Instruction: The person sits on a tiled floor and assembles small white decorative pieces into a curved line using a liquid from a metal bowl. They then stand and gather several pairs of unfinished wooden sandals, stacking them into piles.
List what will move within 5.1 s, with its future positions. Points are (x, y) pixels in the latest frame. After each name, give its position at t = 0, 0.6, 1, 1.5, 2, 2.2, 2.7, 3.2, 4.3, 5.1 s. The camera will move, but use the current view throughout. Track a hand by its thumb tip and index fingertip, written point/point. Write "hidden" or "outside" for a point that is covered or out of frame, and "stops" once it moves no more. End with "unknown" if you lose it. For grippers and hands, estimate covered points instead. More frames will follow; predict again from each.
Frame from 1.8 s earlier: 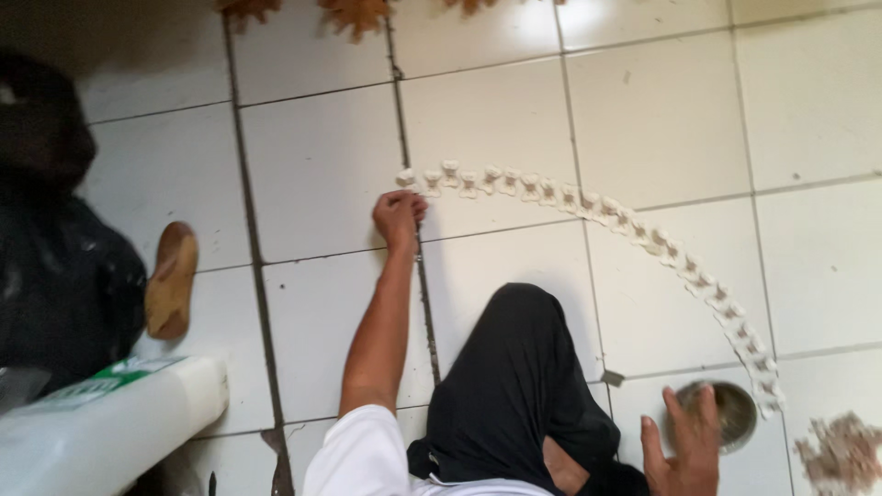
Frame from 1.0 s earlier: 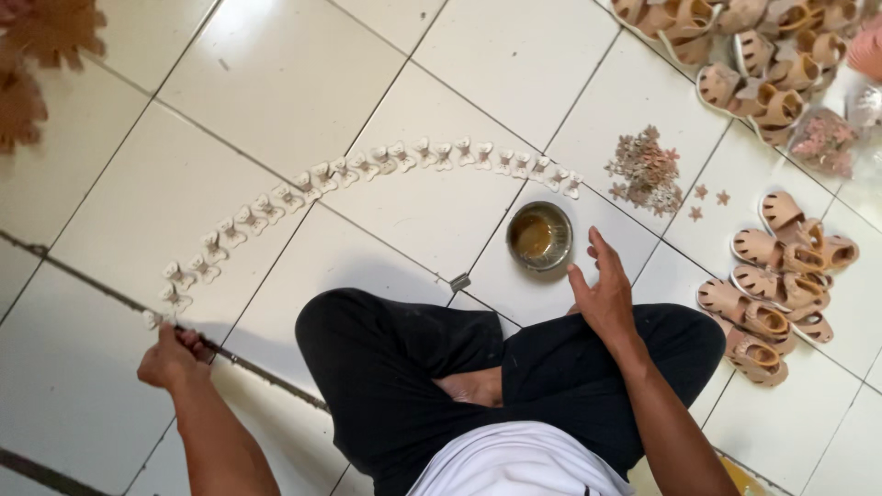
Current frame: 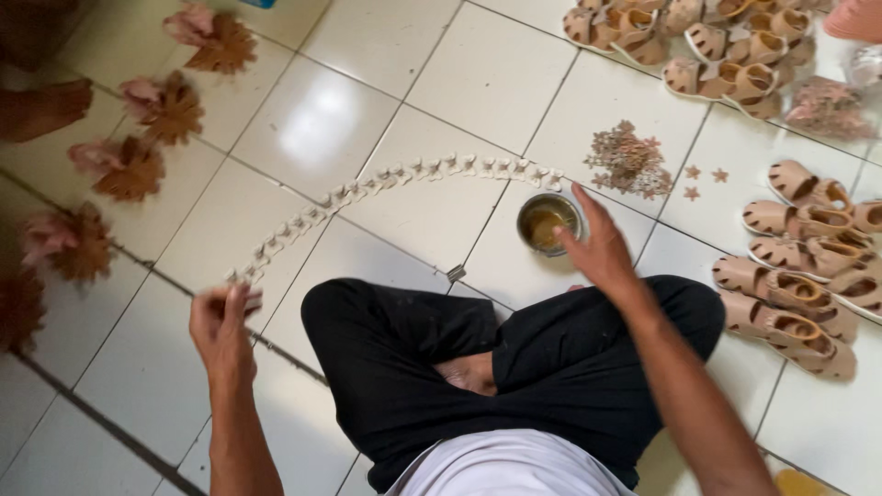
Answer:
small beige sandal: hidden hidden hidden hidden hidden hidden hidden hidden (404, 21) (366, 105)
small beige sandal: hidden hidden hidden hidden hidden hidden hidden hidden outside (348, 42)
left hand: (238, 284)/(236, 289) (196, 193)/(189, 215) (369, 172)/(362, 177) (289, 128)/(278, 97) (283, 371)/(269, 345) (293, 358)/(265, 320) (399, 95)/(366, 43) outside (409, 26)/(385, 30) (384, 116)/(344, 116)
right hand: (552, 226)/(572, 176) (571, 206)/(576, 129) (528, 167)/(526, 97) (554, 103)/(575, 18) (593, 232)/(626, 147) (571, 228)/(591, 140) outside outside outside (377, 57)/(314, 19)

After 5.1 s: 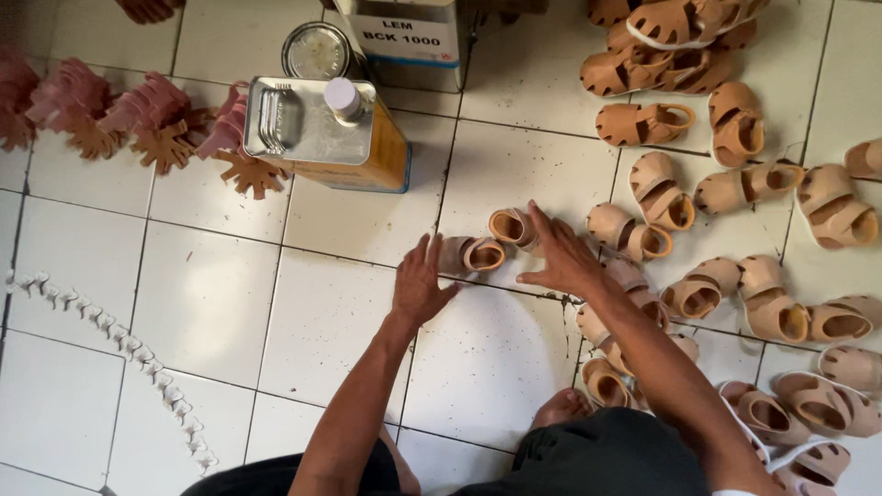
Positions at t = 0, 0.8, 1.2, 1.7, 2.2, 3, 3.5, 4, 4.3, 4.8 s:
small beige sandal: (469, 255) (460, 257) (447, 245) (356, 249) (349, 287) stops
small beige sandal: (517, 229) (520, 258) (487, 241) (383, 223) (377, 234) stops
small beige sandal: (627, 231) (627, 231) (630, 230) (533, 238) (527, 243) (490, 244) (407, 281) (406, 295) stops
small beige sandal: (661, 190) (661, 190) (661, 190) (670, 190) (607, 221) (547, 245) (428, 231) stops
small beige sandal: (631, 284) (631, 284) (631, 284) (631, 284) (631, 284) (630, 291) (629, 294) (548, 274) (525, 260) (504, 254)
small beige sandal: hidden hidden (621, 339) (621, 339) (621, 339) (621, 339) (621, 339) (621, 339) (613, 327) (599, 223)
left hand: (457, 286)/(440, 237) (479, 284)/(498, 261) (427, 264)/(450, 248) (384, 255)/(361, 233) (497, 267)/(505, 227) (506, 259)/(519, 242) (422, 286)/(406, 252) (515, 306)/(526, 247) (503, 280)/(509, 241) (487, 285)/(479, 237)
right hand: (511, 270)/(524, 179) (530, 269)/(526, 197) (635, 238)/(694, 183) (656, 220)/(705, 166) (596, 252)/(629, 170) (553, 267)/(549, 193) (635, 319)/(687, 272) (608, 336)/(638, 278) (636, 311)/(598, 261) (566, 260)/(623, 194)

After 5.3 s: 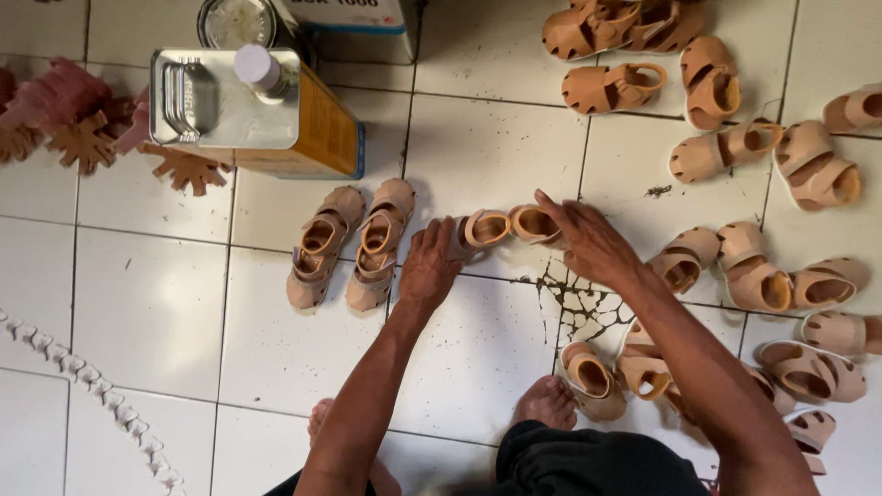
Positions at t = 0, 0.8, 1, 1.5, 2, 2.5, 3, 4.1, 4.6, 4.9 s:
small beige sandal: (307, 280) (307, 280) (307, 280) (307, 280) (307, 280) (307, 280) (307, 280) (303, 267) (332, 273) (343, 285)
small beige sandal: (332, 220) (332, 220) (332, 220) (332, 220) (332, 220) (332, 220) (332, 220) (323, 220) (344, 217) (350, 220)
small beige sandal: (475, 231) (413, 298) (413, 285) (423, 294) stops
small beige sandal: (540, 223) (423, 242) (433, 219) stops
small beige sandal: (685, 259) (685, 259) (685, 259) (708, 255) (683, 263) (594, 265) (579, 257) (450, 283) (459, 288) (467, 288)
small beige sandal: (754, 267) (754, 267) (754, 267) (754, 267) (747, 269) (649, 271) (649, 280) (467, 217) (471, 219) (480, 220)
left hand: (457, 269)/(446, 219) (458, 322)/(462, 293) (429, 304)/(438, 268) (510, 309)/(510, 280) (639, 285)/(648, 277) (547, 272)/(590, 234) (552, 281)/(559, 243) (315, 282)/(288, 251) (339, 285)/(316, 243) (292, 274)/(272, 242)
right hand: (575, 248)/(548, 188) (464, 228)/(412, 200) (566, 249)/(589, 202) (659, 255)/(683, 238) (752, 311)/(801, 270) (634, 306)/(681, 234) (653, 310)/(687, 244) (495, 235)/(511, 182) (481, 239)/(525, 191) (722, 152)/(817, 112)

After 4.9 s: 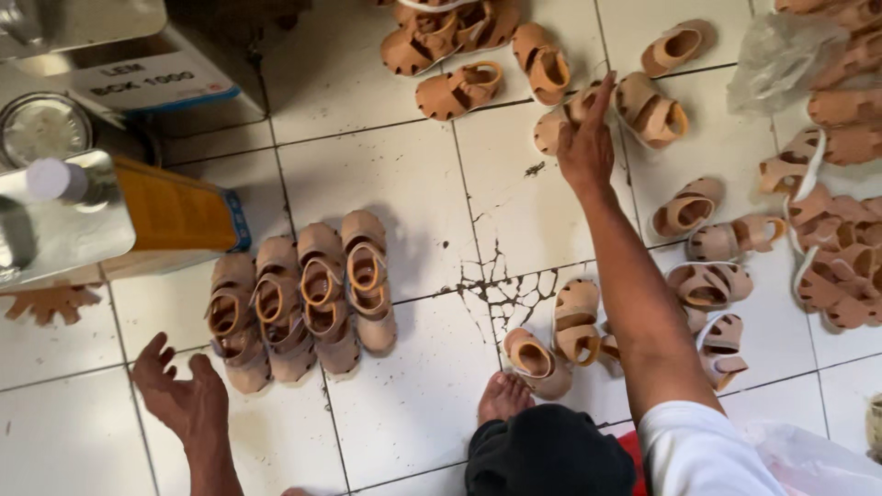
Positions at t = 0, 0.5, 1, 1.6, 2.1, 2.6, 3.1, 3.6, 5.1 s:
small beige sandal: (244, 358) (244, 358) (244, 358) (244, 358) (244, 358) (253, 349) (256, 342) (264, 340) hidden
small beige sandal: (232, 289) (232, 289) (232, 289) (232, 289) (232, 289) (237, 276) (247, 264) (255, 259) outside
small beige sandal: (289, 347) (289, 347) (289, 347) (289, 347) (289, 347) (289, 347) (301, 333) (305, 330) outside
small beige sandal: (276, 276) (276, 276) (276, 276) (276, 276) (276, 276) (276, 276) (287, 256) (293, 251) outside
small beige sandal: (333, 339) (333, 339) (333, 339) (333, 339) (333, 339) (333, 339) (333, 339) (339, 324) outside
small beige sandal: (320, 263) (320, 263) (320, 263) (320, 263) (320, 263) (320, 263) (320, 263) (325, 247) outside
small beige sandal: (373, 321) (373, 321) (373, 321) (373, 321) (373, 321) (373, 321) (361, 313) (366, 315) outside
small beige sandal: (364, 252) (364, 252) (364, 252) (364, 252) (364, 252) (364, 252) (352, 233) (359, 230) outside
small beige sandal: (569, 120) (493, 246) (455, 250) (455, 251) (454, 241) (431, 286) (420, 294) (425, 293) hidden
small beige sandal: (650, 110) (645, 113) (548, 212) (496, 236) (515, 215) (411, 219) (403, 213) (405, 211) outside
left hand: (195, 363)/(160, 338) (492, 305)/(456, 251) (438, 293)/(424, 245) (435, 279)/(432, 236) (332, 358)/(332, 324) (253, 305)/(224, 294) (298, 271)/(248, 270) (309, 276)/(265, 259) outside
right hand: (564, 118)/(619, 66) (630, 140)/(707, 102) (546, 250)/(581, 171) (522, 248)/(485, 199) (465, 252)/(495, 187) (434, 264)/(414, 205) (337, 256)/(386, 171) (354, 277)/(375, 177) outside

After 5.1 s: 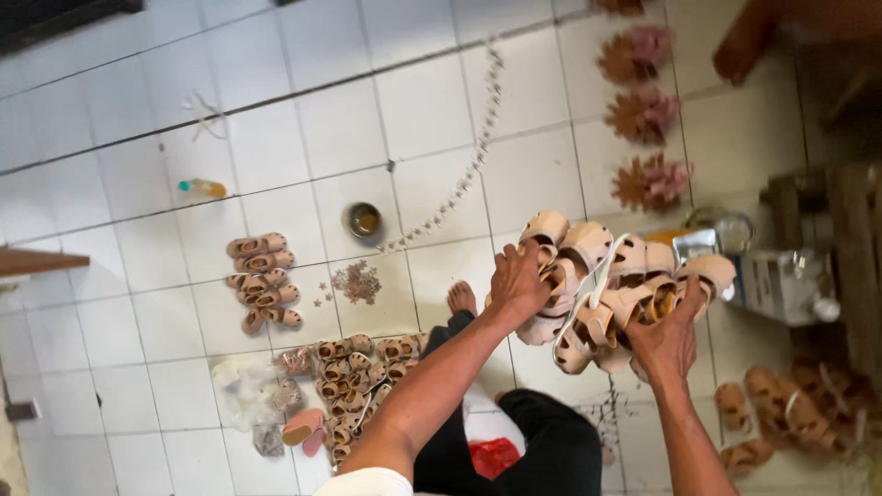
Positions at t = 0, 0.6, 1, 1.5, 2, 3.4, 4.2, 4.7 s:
small beige sandal: (542, 234) (367, 144) (209, 159) (138, 225) (246, 252) hidden hidden hidden
small beige sandal: (544, 317) (416, 210) (278, 163) (166, 183) (219, 183) hidden hidden hidden
small beige sandal: (582, 254) (393, 123) (202, 117) (95, 189) (203, 236) hidden hidden hidden
small beige sandal: (579, 342) (472, 200) (334, 125) (229, 126) (217, 151) hidden hidden hidden
small beige sandal: (623, 266) (450, 101) (255, 72) (145, 135) (192, 214) hidden hidden hidden
small beige sandal: (611, 344) (501, 173) (330, 84) (197, 96) (186, 147) hidden hidden hidden
small beige sandal: (656, 266) (471, 75) (244, 33) (110, 116) (162, 215) hidden hidden hidden
small beige sandal: (704, 280) (526, 54) outside (106, 76) (141, 205) hidden hidden hidden
left hand: (542, 287)/(532, 244) (426, 181)/(389, 170) (290, 156)/(254, 171) (212, 189)/(198, 223) (272, 208)/(287, 240) (391, 241)/(412, 272) (513, 271)/(572, 287) (618, 418)/(672, 425)
right hand: (619, 308)/(700, 276) (501, 149)/(526, 57) (321, 79)/outside (187, 98)/(101, 71) (195, 178)/(137, 199) (244, 205)/(218, 216) (405, 365)/(406, 418) outside

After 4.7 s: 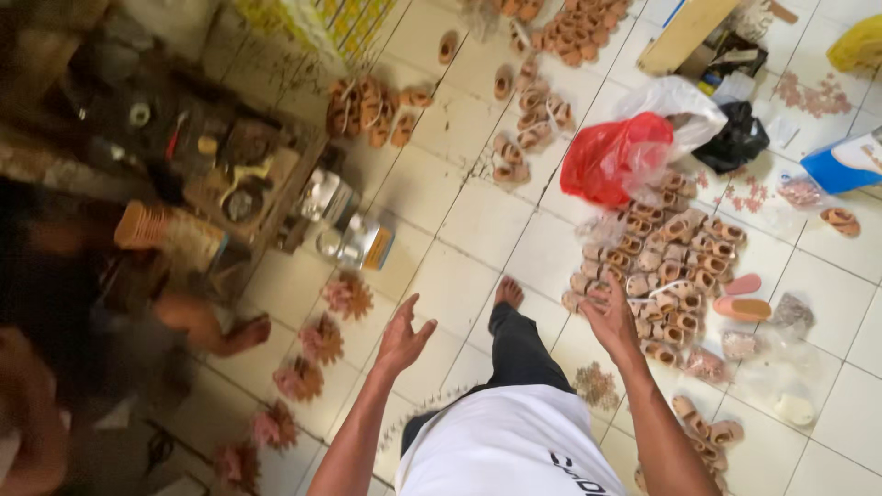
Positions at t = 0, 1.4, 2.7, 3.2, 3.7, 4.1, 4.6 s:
small beige sandal: hidden (547, 132) (550, 130) (546, 165) (532, 153) (525, 147) (524, 149)
small beige sandal: hidden (549, 147) (548, 163) (554, 180) (551, 186) (571, 164) (553, 158)
left hand: (439, 315)/(416, 282) (510, 167)/(522, 152) (535, 148)/(548, 143) (541, 164)/(549, 157) (510, 158)/(520, 141) (505, 157)/(515, 133) (501, 153)/(516, 132)
right hand: (572, 290)/(608, 255) (527, 188)/(544, 161) (567, 170)/(576, 152) (554, 191)/(574, 153) (551, 195)/(578, 175) (573, 184)/(585, 171) (546, 173)/(578, 141)

